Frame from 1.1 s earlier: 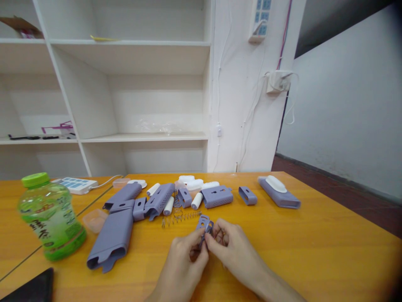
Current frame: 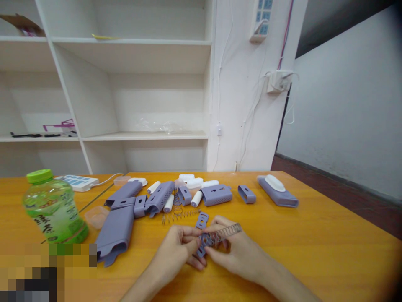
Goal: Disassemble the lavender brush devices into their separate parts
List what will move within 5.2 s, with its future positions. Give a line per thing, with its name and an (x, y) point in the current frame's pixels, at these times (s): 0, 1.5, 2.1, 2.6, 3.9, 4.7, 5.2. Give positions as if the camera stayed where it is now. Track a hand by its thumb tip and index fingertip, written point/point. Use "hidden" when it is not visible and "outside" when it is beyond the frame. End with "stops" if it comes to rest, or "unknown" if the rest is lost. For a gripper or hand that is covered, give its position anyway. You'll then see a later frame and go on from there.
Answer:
small lavender slotted plate: (202, 246) (198, 245) (199, 239) (201, 241) (199, 240) (196, 242) (197, 228)
metal coil spring: (221, 234) (219, 240) (223, 247) (226, 256) (229, 250) (228, 270) (216, 265)
left hand: (210, 240)/(211, 242) (205, 243)/(203, 241) (206, 236)/(207, 232) (206, 238)/(211, 236) (206, 237)/(209, 234) (205, 239)/(202, 228) (203, 227)/(200, 225)
right hand: (210, 247)/(204, 247) (208, 252)/(202, 244) (208, 244)/(199, 238) (210, 244)/(199, 241) (206, 242)/(200, 236) (204, 250)/(194, 247) (208, 244)/(198, 227)

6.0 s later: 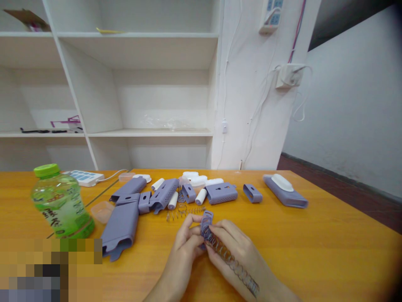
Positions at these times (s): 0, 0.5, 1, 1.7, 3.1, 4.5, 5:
small lavender slotted plate: (205, 229) (207, 231) (209, 232) (212, 233) (208, 247) (207, 240) (208, 237)
metal coil spring: (232, 263) (231, 268) (231, 263) (240, 251) (243, 260) (240, 261) (242, 264)
left hand: (207, 234)/(206, 224) (209, 227)/(209, 229) (209, 227)/(211, 229) (221, 242)/(218, 231) (220, 243)/(225, 233) (217, 238)/(218, 224) (214, 235)/(213, 222)
right hand: (214, 245)/(206, 235) (212, 244)/(210, 244) (212, 244)/(213, 246) (213, 234)/(217, 251) (217, 249)/(210, 248) (215, 241)/(208, 238) (214, 243)/(204, 229)

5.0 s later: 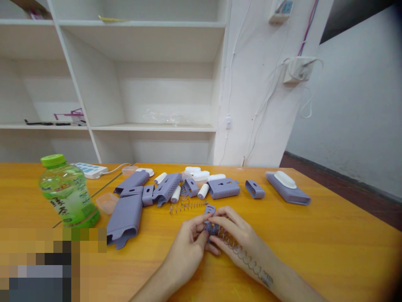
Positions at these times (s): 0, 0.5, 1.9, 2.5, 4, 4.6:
small lavender slotted plate: (211, 229) (209, 232) (219, 240) stops
metal coil spring: (245, 256) (226, 217) (227, 219) (223, 221) (224, 229) (221, 225)
left hand: (218, 228)/(216, 215) (213, 225)/(205, 217) (218, 248)/(217, 219) (211, 246)/(211, 218) (212, 246)/(209, 228) (211, 246)/(208, 227)
right hand: (217, 236)/(207, 222) (212, 233)/(213, 225) (218, 240)/(216, 231) (219, 242)/(216, 237) (221, 249)/(215, 239) (214, 253)/(214, 241)

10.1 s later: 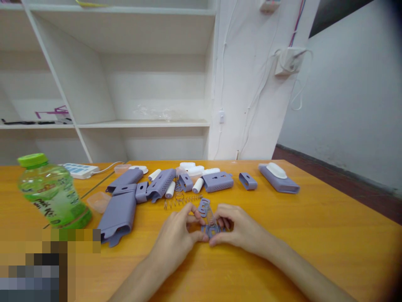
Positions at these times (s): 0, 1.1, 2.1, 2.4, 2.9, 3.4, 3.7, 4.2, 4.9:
small lavender slotted plate: (213, 230) (210, 217) (210, 219) (211, 216) stops
lavender brush housing: (218, 182) (218, 182) (218, 182) (218, 182) (218, 182) (212, 182) (217, 185) (262, 205) (251, 224)
white roller: (198, 185) (198, 185) (198, 185) (198, 185) (202, 181) (194, 174) (170, 167) (241, 225) (229, 218)
left hand: (207, 237)/(201, 222) (200, 220)/(199, 208) (182, 204)/(189, 192) (185, 205)/(196, 197) (199, 182)/(203, 177) (193, 176)/(192, 165) (174, 162)/(175, 166) (250, 216)/(237, 204) (237, 210)/(227, 204)
right hand: (209, 248)/(216, 232) (213, 228)/(209, 217) (219, 226)/(208, 212) (229, 205)/(217, 200) (257, 190)/(253, 177) (222, 193)/(208, 171) (222, 198)/(217, 179) (270, 220)/(257, 188) (262, 243)/(239, 204)

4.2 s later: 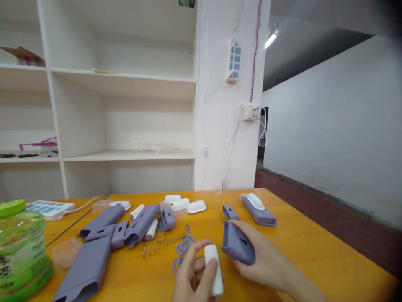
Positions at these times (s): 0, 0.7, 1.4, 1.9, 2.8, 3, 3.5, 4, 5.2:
lavender brush housing: (238, 243) (226, 268) (225, 270) (222, 270) (220, 271) (220, 273) (219, 273) (219, 276) (221, 260)
white roller: (214, 269) (205, 262) (207, 265) (205, 264) (202, 266) (202, 268) (202, 269) (202, 272) (205, 255)
left hand: (217, 258)/(212, 245) (210, 252)/(205, 246) (211, 254)/(209, 251) (211, 255)/(209, 252) (209, 260)/(204, 259) (211, 260)/(205, 268) (209, 257)/(204, 267) (208, 260)/(205, 269) unknown
right hand: (245, 262)/(233, 225) (236, 291)/(215, 245) (232, 294)/(214, 246) outside/(212, 245) (220, 290)/(209, 248) (221, 290)/(208, 248) (221, 292)/(207, 250) (220, 296)/(206, 252) (218, 280)/(212, 235)

